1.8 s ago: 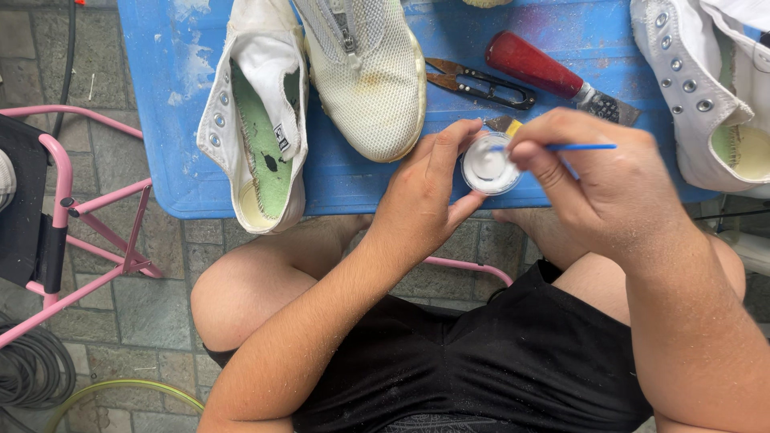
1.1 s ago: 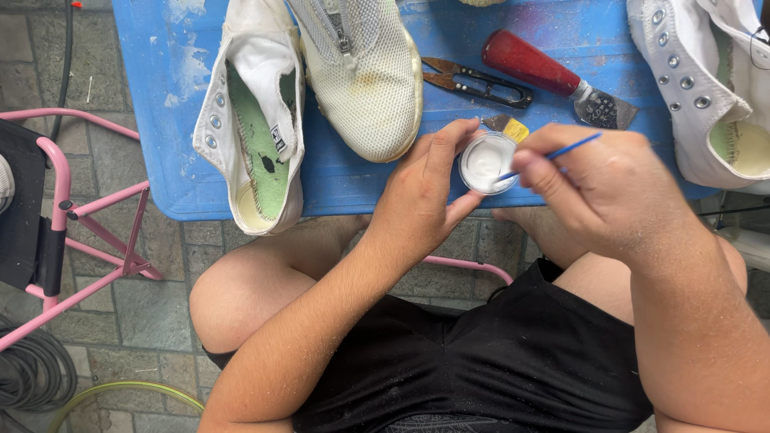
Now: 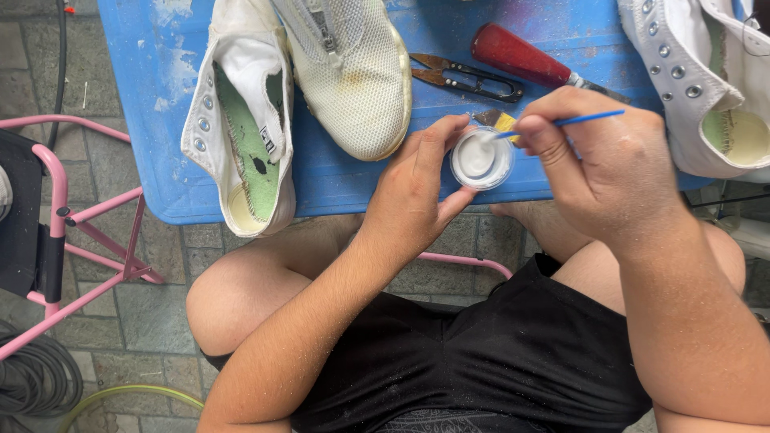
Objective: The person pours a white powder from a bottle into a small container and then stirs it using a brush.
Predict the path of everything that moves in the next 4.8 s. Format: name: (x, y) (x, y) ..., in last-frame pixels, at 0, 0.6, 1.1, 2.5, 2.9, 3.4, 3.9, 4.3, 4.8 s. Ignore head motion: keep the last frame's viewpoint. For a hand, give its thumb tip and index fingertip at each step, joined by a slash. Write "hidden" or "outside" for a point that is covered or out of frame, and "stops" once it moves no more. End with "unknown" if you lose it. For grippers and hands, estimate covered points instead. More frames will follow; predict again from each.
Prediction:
thin blue paintbrush: (555, 124) (549, 147) (558, 137) (518, 159) (531, 132) (515, 149) (529, 148) (532, 139) (517, 159)
right hand: (515, 131)/(516, 136) (509, 146)/(518, 148) (527, 132)/(526, 138) (487, 151)/(501, 150) (491, 141)/(505, 133) (496, 139)/(499, 138) (497, 144)/(500, 145) (498, 141)/(503, 138) (500, 150)/(505, 145)

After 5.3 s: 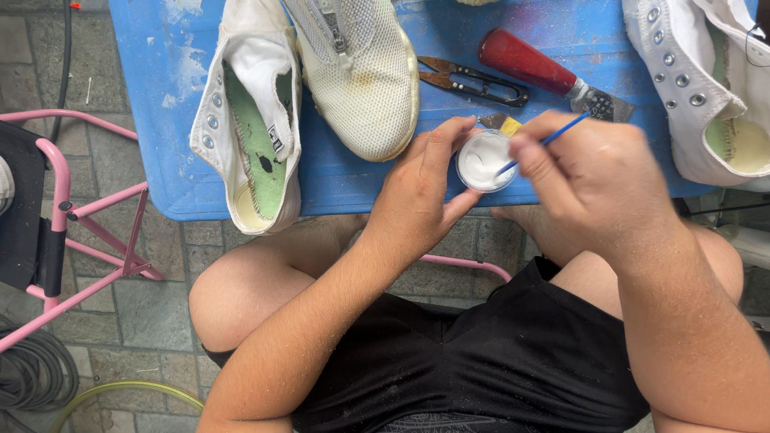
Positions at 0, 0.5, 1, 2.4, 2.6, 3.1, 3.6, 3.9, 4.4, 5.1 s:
thin blue paintbrush: (540, 144) (530, 160) (568, 126) (545, 123) (545, 127) (523, 162) (547, 131) (563, 126) (565, 123) (551, 128)
right hand: (516, 137)/(518, 137) (503, 147)/(508, 148) (524, 122)/(526, 130) (507, 134)/(510, 133) (510, 130)/(513, 129) (502, 153)/(506, 150) (512, 140)/(514, 137) (523, 136)/(525, 132) (526, 127)/(525, 129) (521, 127)/(521, 131)

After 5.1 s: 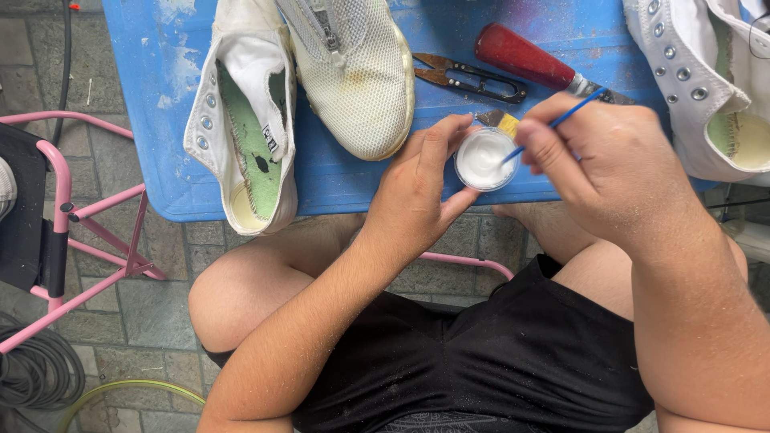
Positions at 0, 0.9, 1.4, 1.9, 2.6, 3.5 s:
thin blue paintbrush: (552, 125) (538, 137) (554, 124) (542, 156) (541, 142) (573, 89)
left hand: (481, 188)/(465, 115) (479, 189)/(465, 116) (481, 189)/(464, 116) (481, 187)/(464, 116) (481, 189)/(465, 115) (381, 226)/(356, 188)
right hand: (521, 124)/(521, 128) (500, 140)/(506, 136) (511, 130)/(514, 130) (502, 155)/(510, 153) (517, 129)/(518, 136) (569, 103)/(556, 79)

